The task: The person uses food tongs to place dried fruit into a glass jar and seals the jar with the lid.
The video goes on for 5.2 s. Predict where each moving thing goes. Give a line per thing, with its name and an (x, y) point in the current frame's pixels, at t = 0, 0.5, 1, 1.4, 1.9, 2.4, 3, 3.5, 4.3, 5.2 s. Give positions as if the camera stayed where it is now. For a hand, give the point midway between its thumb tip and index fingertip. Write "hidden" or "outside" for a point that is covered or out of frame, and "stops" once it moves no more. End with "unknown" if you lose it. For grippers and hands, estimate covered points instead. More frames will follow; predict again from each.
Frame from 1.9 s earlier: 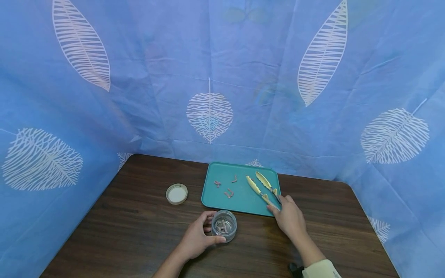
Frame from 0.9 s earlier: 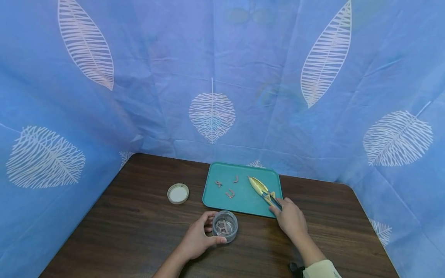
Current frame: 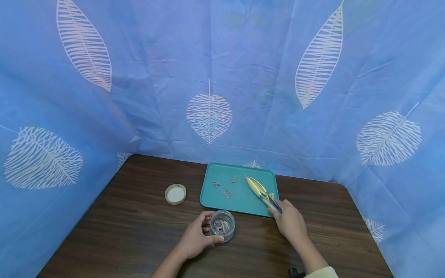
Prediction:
yellow-tipped metal food tongs: (264, 195) (266, 198) (264, 202) (263, 206) (262, 215) (258, 225) (255, 238) (254, 242) (255, 222) (255, 208)
small dried fruit strip: hidden hidden (243, 180) (240, 182) (238, 189) (232, 200) (227, 212) hidden hidden hidden
right hand: (277, 205) (278, 209) (277, 213) (276, 217) (276, 227) (273, 238) (270, 251) (267, 253) (267, 234) (266, 218)

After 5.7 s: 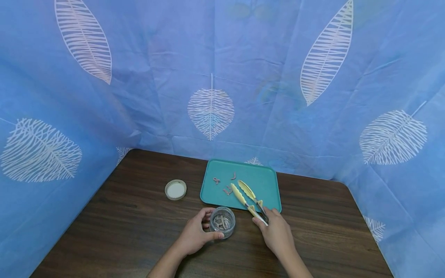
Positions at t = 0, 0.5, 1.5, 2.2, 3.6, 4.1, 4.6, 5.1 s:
yellow-tipped metal food tongs: (253, 204) (250, 203) (247, 204) (249, 202) (255, 207) (256, 212) (255, 217) (253, 225)
curved dried fruit piece: (230, 191) (230, 191) hidden (231, 189) (235, 191) (233, 194) (232, 197) (228, 201)
right hand: (264, 213) (261, 212) (259, 212) (260, 211) (267, 218) (266, 224) (266, 230) (265, 237)

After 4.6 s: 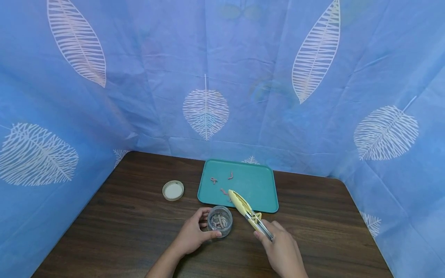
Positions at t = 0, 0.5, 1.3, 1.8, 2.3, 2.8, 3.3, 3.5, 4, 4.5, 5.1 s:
yellow-tipped metal food tongs: (251, 215) (249, 223) (249, 231) (248, 237) (245, 237) (246, 220) (244, 210) (244, 207) (246, 205) (243, 205) (242, 205)
curved dried fruit piece: (227, 196) (224, 200) (222, 208) hidden hidden hidden hidden hidden hidden hidden hidden
right hand: (262, 227) (261, 235) (261, 243) (259, 250) (257, 247) (259, 232) (255, 218) (256, 216) (258, 214) (254, 214) (252, 213)

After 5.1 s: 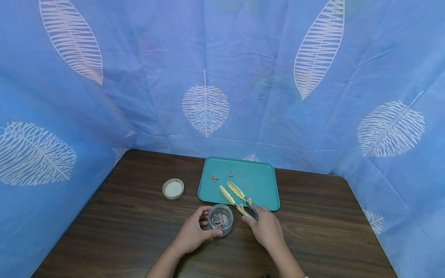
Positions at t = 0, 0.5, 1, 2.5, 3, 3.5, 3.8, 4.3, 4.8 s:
yellow-tipped metal food tongs: (243, 203) (241, 203) (242, 203) (247, 208) (248, 214) (249, 219) (249, 222) (250, 225) (249, 231)
right hand: (253, 211) (253, 213) (254, 212) (258, 218) (259, 224) (260, 229) (261, 233) (263, 238) (262, 244)

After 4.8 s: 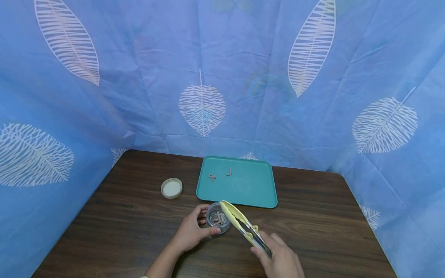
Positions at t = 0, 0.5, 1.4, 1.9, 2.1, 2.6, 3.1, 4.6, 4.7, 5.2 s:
yellow-tipped metal food tongs: (247, 229) (243, 233) (242, 217) (239, 206) (239, 203) (237, 196) (235, 192) (230, 189) stops
right hand: (259, 241) (254, 244) (255, 225) (251, 215) (250, 212) (249, 205) (246, 200) (240, 197) stops

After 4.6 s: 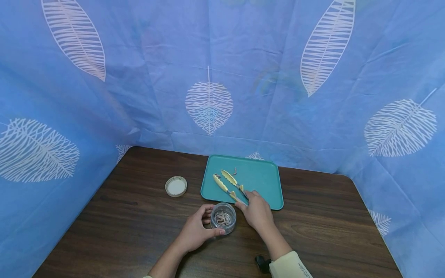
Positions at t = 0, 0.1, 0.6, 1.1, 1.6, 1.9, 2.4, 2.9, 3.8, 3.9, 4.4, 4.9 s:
yellow-tipped metal food tongs: (235, 189) (234, 189) (234, 190) (237, 191) (241, 194) (244, 197) (251, 203) (253, 210) (249, 221) (248, 222) (249, 230) (251, 235)
clump of dried fruit strips: (218, 176) (218, 176) (218, 175) (220, 175) (222, 177) (224, 178) (230, 182) (230, 187) (222, 195) (221, 196) (218, 204) hidden
right hand: (246, 197) (246, 197) (245, 198) (248, 199) (254, 203) (256, 207) (263, 213) (264, 221) (262, 231) (262, 233) (263, 242) (265, 245)

